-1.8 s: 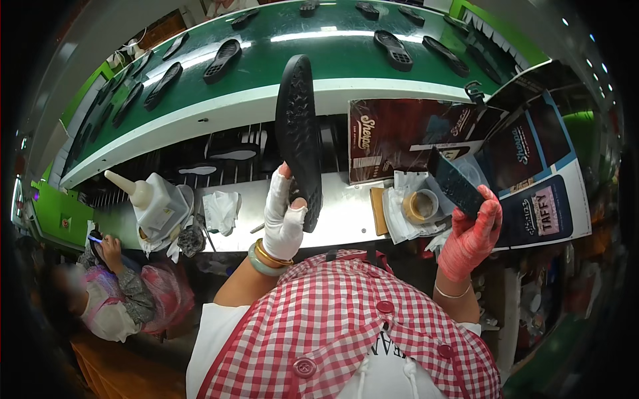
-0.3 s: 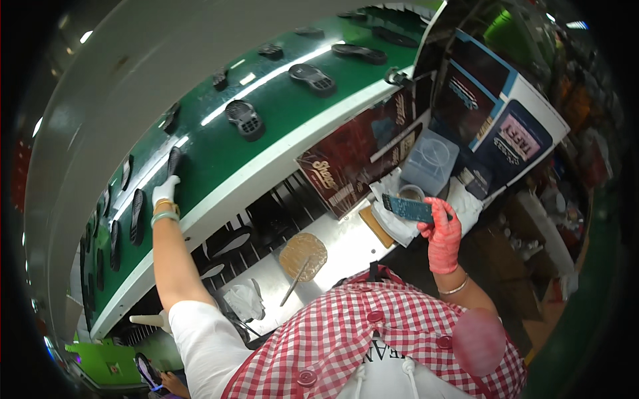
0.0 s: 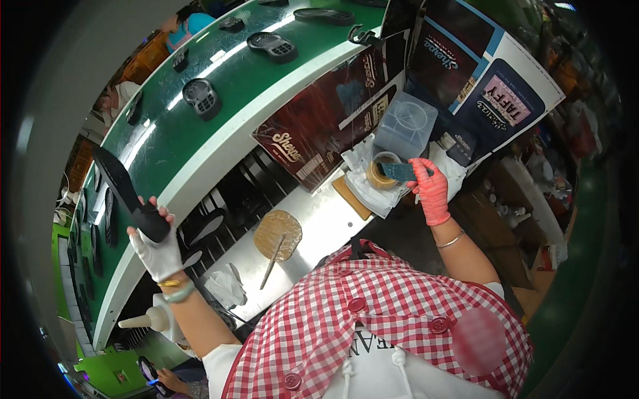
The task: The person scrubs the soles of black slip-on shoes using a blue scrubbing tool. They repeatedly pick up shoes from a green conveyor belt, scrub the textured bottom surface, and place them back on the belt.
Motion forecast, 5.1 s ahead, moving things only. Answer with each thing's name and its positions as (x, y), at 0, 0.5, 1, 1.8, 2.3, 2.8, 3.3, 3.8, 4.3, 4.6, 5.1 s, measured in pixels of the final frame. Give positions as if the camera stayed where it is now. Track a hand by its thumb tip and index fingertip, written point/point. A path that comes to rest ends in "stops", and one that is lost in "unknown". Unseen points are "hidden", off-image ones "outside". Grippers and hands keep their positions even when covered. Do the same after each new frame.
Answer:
blue scrubbing brush: (399, 172) (392, 167) (390, 170) (324, 219) (316, 231) (314, 242) (312, 254) (308, 256) (310, 253) (313, 252) (324, 249)
black shoe sole: (130, 195) (262, 231) (289, 238) (289, 250) (297, 248) (295, 239) (293, 242) (300, 251) (314, 256) (319, 259) (324, 263)
left hand: (132, 223)/(142, 197) (266, 261)/(267, 226) (311, 258)/(295, 227) (298, 225)/(272, 210) (263, 219)/(280, 209) (267, 206)/(298, 206) (280, 211)/(296, 196) (305, 226)/(327, 231) (371, 251)/(346, 242) (377, 260)/(348, 239) (377, 270)/(355, 234)
right hand: (416, 162)/(411, 163) (396, 160)/(396, 159) (397, 162)/(395, 162) (347, 192)/(334, 196) (336, 205)/(323, 213) (332, 212)/(320, 222) (326, 223)/(316, 233) (318, 222)/(312, 232) (311, 218)/(308, 229) (312, 220)/(313, 230) (319, 218)/(320, 229)

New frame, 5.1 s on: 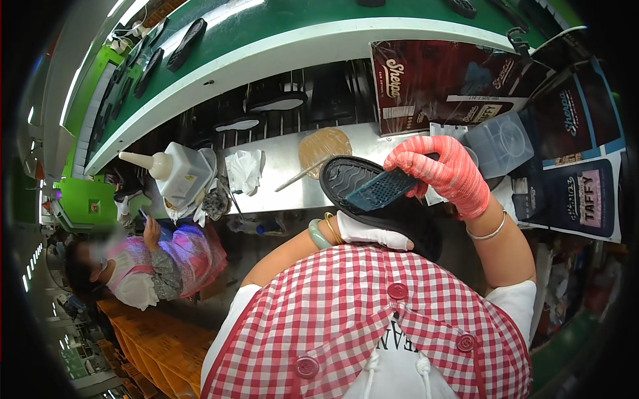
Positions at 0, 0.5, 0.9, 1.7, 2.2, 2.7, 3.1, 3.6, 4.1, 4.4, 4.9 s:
blue scrubbing brush: (383, 189) (405, 195) (476, 171) (464, 175) (423, 163) (415, 167) (405, 174) (422, 155) (413, 169) (403, 185) (403, 198)
black shoe sole: (379, 201) (384, 201) (368, 168) (368, 171) (381, 169) (386, 166) (382, 146) (392, 147) (388, 142) (384, 142) (398, 164)
left hand: (408, 246)/(414, 197) (405, 248)/(419, 210) (358, 174)/(375, 174) (339, 174)/(363, 175) (330, 169)/(376, 170) (334, 165)/(381, 166) (334, 150)/(377, 147) (338, 146)/(390, 150) (340, 144)/(386, 141) (339, 142)/(386, 141) (351, 147)/(398, 159)
right hand: (403, 156)/(392, 168) (425, 164)/(415, 178) (507, 168)/(492, 165) (479, 174)/(473, 173) (454, 156)/(438, 151) (440, 159)/(428, 157) (429, 166)/(417, 166) (453, 148)/(438, 147) (439, 157)/(424, 157) (426, 171)/(414, 171) (423, 178)/(410, 184)

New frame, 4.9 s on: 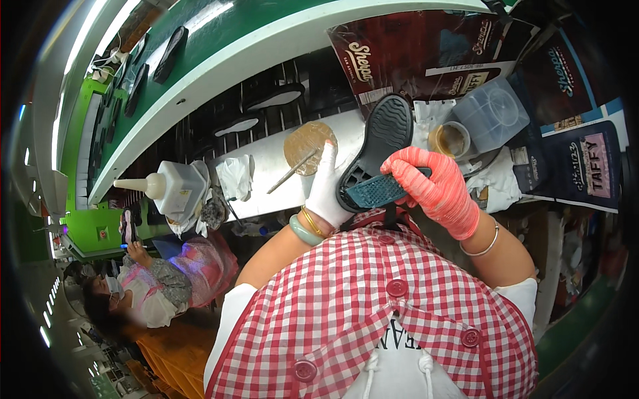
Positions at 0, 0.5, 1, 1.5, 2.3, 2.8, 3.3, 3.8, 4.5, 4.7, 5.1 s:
blue scrubbing brush: (378, 190) (366, 194) (352, 198) (383, 199) (436, 133) (372, 165) (478, 111) (437, 101) (429, 107) (440, 128) (402, 142)
black shoe sole: (377, 152) (381, 193) (378, 203) (379, 205) (365, 154) (364, 143) (294, 97) (276, 170) outside outside outside
black shoe sole: (171, 54) (171, 54) (171, 54) (171, 54) (171, 54) (171, 54) (171, 54) (171, 54) (171, 54) (171, 54) (186, 32)
left hand: (325, 141)/(377, 146) (340, 142)/(386, 156) (352, 148)/(380, 172) (349, 133)/(379, 184) (320, 139)/(365, 147) (320, 146)/(359, 139) (298, 170)/(250, 127) (265, 138)/(205, 121) (236, 6)/outside (269, 22)/(297, 21) (201, 44)/(188, 43)
right hand: (397, 166)/(386, 173) (368, 168)/(367, 171) (352, 177)/(352, 178) (394, 181)/(390, 183) (473, 133)/(467, 123) (402, 182)/(401, 164) (529, 148)/(514, 123) (488, 121)/(478, 104) (478, 129)/(469, 115) (477, 147)/(467, 134) (439, 163)/(433, 151)

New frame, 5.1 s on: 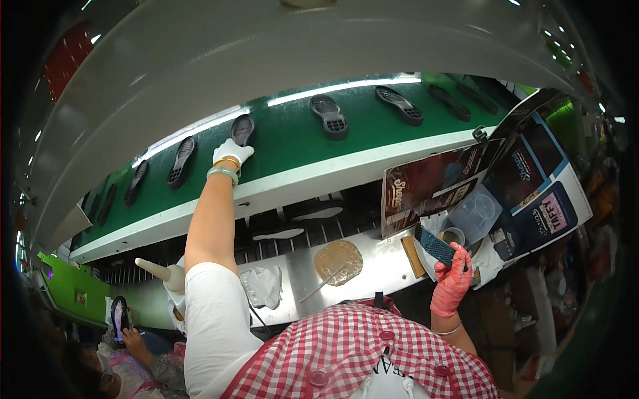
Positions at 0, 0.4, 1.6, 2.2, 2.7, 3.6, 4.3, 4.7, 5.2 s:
blue scrubbing brush: (436, 246) (439, 249) (455, 243) (431, 255) (421, 256) (430, 279) (429, 281) (423, 286) (435, 285)
black shoe sole: (241, 135) (252, 159) (394, 275) (391, 268) (400, 257) (412, 252) (419, 290) (424, 292) (412, 294)
left hand: (249, 152)/(232, 146) (252, 183)/(248, 162) (379, 280)/(388, 274) (361, 271)/(387, 269) (365, 260)/(394, 256) (377, 252)/(407, 246) (401, 253)/(425, 270) (406, 255)/(423, 269) (398, 259)/(409, 283)
right hand: (462, 253)/(455, 247) (465, 249)/(456, 247) (464, 239)/(461, 238) (452, 241)/(443, 243) (439, 243)/(429, 247) (443, 267)/(435, 268) (432, 265)/(426, 270) (425, 274)/(420, 276) (446, 269)/(441, 273)

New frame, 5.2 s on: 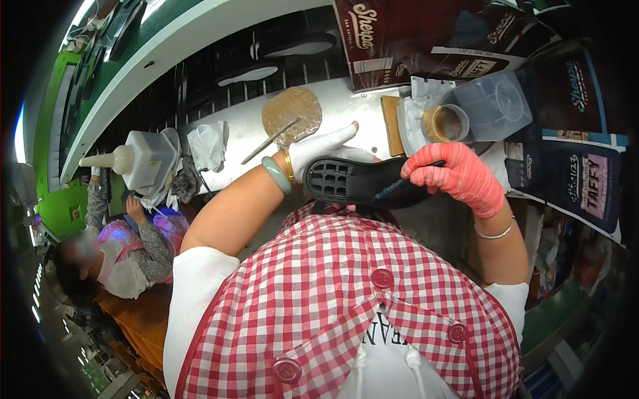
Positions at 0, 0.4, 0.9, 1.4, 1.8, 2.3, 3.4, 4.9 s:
blue scrubbing brush: (395, 187) (466, 133) (455, 131) (431, 123) (368, 93) (339, 128) (316, 177) (315, 154)
black shoe sole: (367, 183) (323, 111) (333, 142) (317, 131) (293, 138) (294, 138) (301, 127) (334, 163)
left hand: (354, 124)/(373, 164) (332, 135)/(345, 107) (360, 153)/(355, 112) (353, 119)/(327, 81) (288, 96)/(294, 68) (267, 79)/(296, 68) (303, 76)/(328, 75) (371, 206)/(369, 162)
right hand: (419, 169)/(411, 170) (481, 134)/(479, 130) (467, 131)/(465, 129) (475, 124)/(457, 117) (428, 96)/(403, 80) (389, 120)/(365, 109) (356, 153)/(337, 151) (339, 116)/(329, 123)

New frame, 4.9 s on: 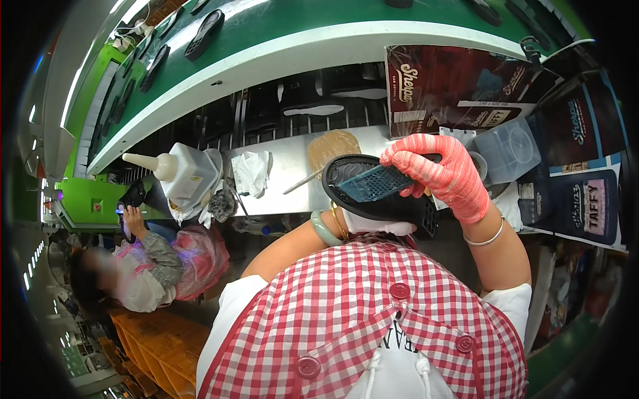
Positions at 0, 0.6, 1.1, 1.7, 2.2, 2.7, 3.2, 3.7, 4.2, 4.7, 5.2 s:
blue scrubbing brush: (377, 183) (388, 188) (407, 196) (427, 154) (409, 152) (406, 171) (410, 124) (433, 135) (483, 151) (468, 176) (440, 174)
black shoe sole: (382, 195) (385, 204) (388, 205) (361, 151) (368, 161) (370, 166) (370, 162) (352, 149) outside stops
black shoe sole: (204, 34) (204, 34) (204, 34) (204, 34) (204, 34) (204, 34) (204, 34) (204, 34) (204, 34) (210, 19) (205, 15)
left hand: (409, 232)/(410, 195) (410, 246)/(420, 196) (402, 246)/(420, 203) (338, 163)/(372, 170) (323, 165)/(375, 185) (328, 164)/(375, 182) (331, 162)/(377, 174) (331, 167)/(358, 160) (308, 30)/(343, 32) (243, 11)/(229, 13) (223, 19)/(217, 26)
right hand: (399, 155)/(388, 160) (404, 160)/(394, 167) (421, 167)/(412, 174) (463, 141)/(445, 141) (437, 144)/(423, 142) (426, 158)/(416, 158) (419, 164)/(424, 139) (465, 169)/(460, 144) (501, 189)/(504, 165) (488, 202)/(492, 186) (466, 199)/(466, 186)

